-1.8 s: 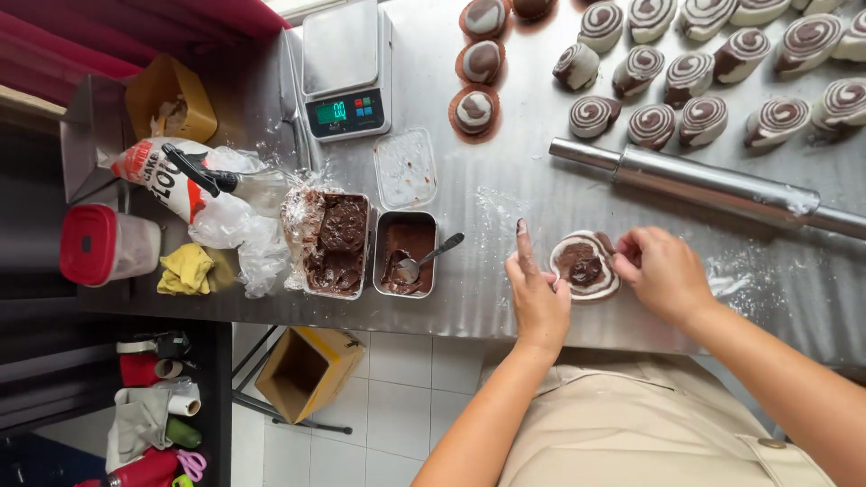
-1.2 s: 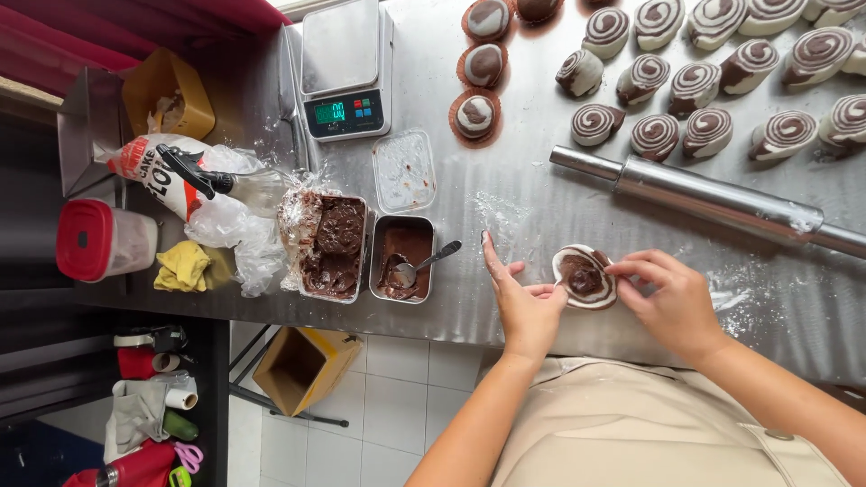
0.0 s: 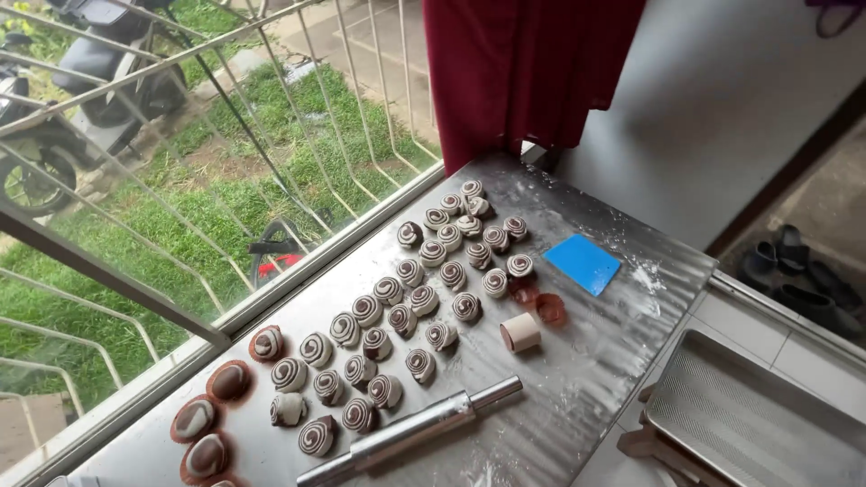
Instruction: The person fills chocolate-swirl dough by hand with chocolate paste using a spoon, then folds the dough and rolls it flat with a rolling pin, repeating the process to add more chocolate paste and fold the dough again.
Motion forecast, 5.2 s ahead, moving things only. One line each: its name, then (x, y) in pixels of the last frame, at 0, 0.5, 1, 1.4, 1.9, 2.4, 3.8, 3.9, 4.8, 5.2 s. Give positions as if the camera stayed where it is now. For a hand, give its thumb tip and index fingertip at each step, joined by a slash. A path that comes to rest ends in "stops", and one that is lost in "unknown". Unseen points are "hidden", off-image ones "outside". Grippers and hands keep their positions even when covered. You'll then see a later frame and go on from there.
right hand: outside/(405, 486) outside outside outside outside outside outside outside outside outside

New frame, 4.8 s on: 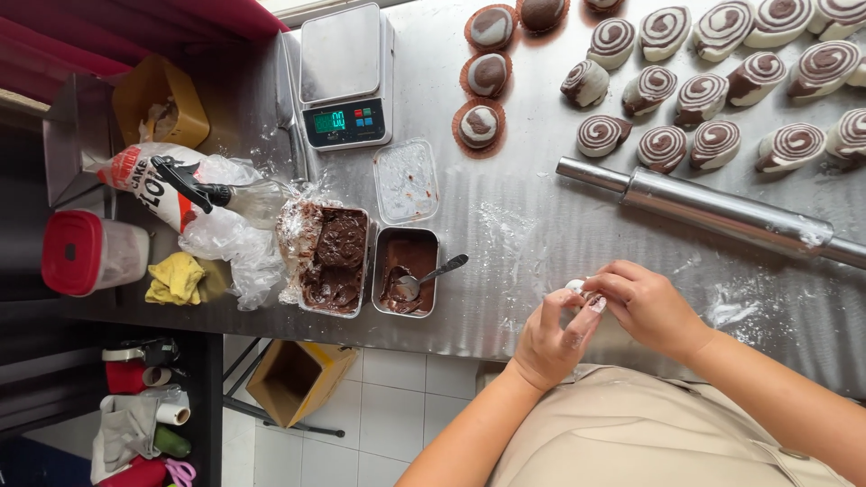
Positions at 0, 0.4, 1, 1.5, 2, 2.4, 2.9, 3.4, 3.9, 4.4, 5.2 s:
chocolate-filled swirl dough piece: (585, 296) (578, 295) (578, 293) (582, 302) (581, 299) (581, 311) (585, 303) (588, 311) (588, 312) (586, 315) (599, 325)
left hand: (591, 314)/(597, 303) (579, 312)/(570, 291) (575, 303)/(564, 272) (569, 305)/(557, 269) (570, 307)/(574, 279) (565, 318)/(544, 277) (582, 316)/(575, 283) (580, 312)/(570, 275) (580, 321)/(573, 289) (576, 319)/(562, 283) (578, 301)/(520, 255)
right hand: (600, 299)/(589, 287) (595, 303)/(585, 293) (596, 307)/(585, 295) (598, 316)/(587, 288) (591, 310)/(579, 289) (604, 309)/(585, 303) (604, 314)/(584, 299) (600, 316)/(590, 305) (603, 327)/(592, 301) (603, 331)/(588, 307) (619, 359)/(610, 323)

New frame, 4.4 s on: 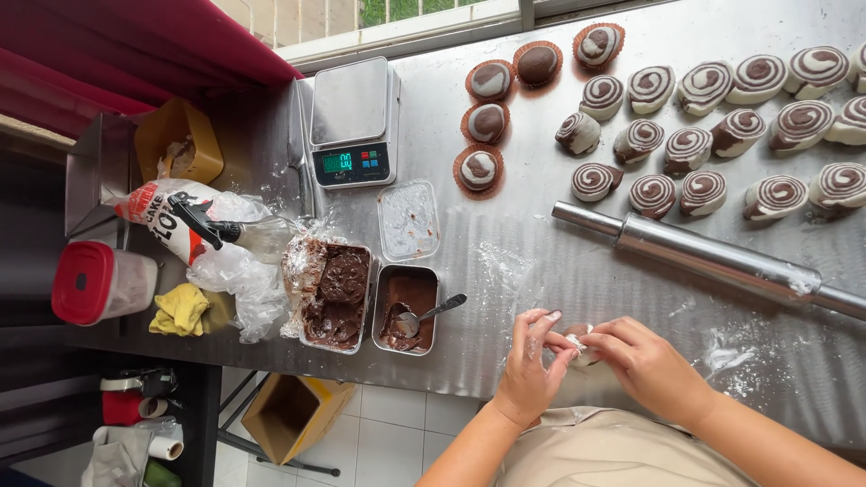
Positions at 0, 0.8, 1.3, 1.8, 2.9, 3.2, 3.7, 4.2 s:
chocolate-filled swirl dough piece: (582, 346) (593, 356) (588, 360) (593, 348) (610, 349) (610, 350) (596, 354) (610, 358)
left hand: (572, 349)/(558, 314) (573, 332)/(518, 285) (578, 341)/(526, 276) (567, 328)/(531, 294) (599, 342)/(541, 273) (595, 339)/(549, 282) (580, 337)/(552, 299) (584, 340)/(561, 308)
right hand: (598, 362)/(584, 338) (612, 390)/(603, 354) (612, 389)/(602, 367) (610, 375)/(605, 330) (633, 376)/(629, 344) (641, 362)/(635, 343) (619, 381)/(619, 352) (641, 362)/(641, 341)

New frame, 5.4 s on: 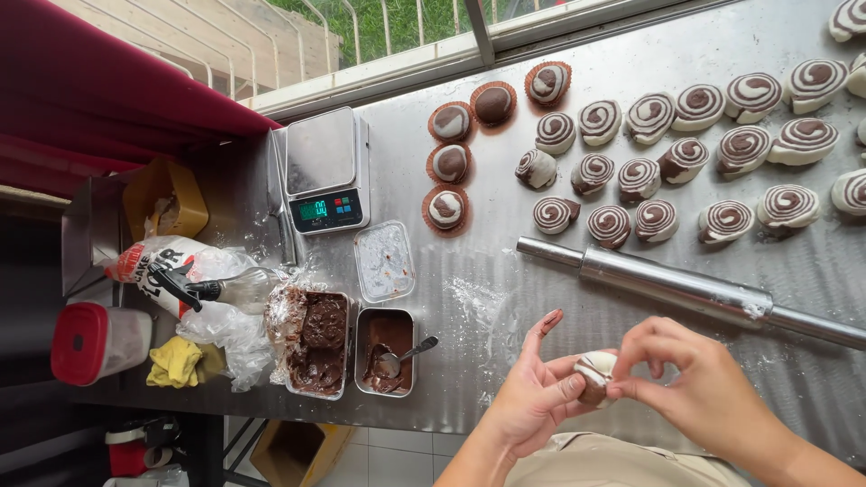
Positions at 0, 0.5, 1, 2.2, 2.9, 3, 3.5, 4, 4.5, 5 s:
chocolate-filled swirl dough piece: (595, 377) (519, 371) (549, 375) (562, 362) (563, 355) (565, 357) (561, 348) (552, 349) (551, 350) (556, 327)
brown paper cupcake liner: hidden hidden hidden (571, 356) (565, 355) (567, 359) (561, 348) (552, 348) (552, 349) (552, 328)
left hand: (579, 373)/(558, 316) (528, 383)/(477, 328) (570, 398)/(506, 321) (580, 375)/(540, 319) (562, 367)/(534, 319) (562, 360)/(536, 316) (556, 363)/(527, 317) (547, 362)/(521, 319) (545, 371)/(517, 322) (505, 380)/(472, 336)

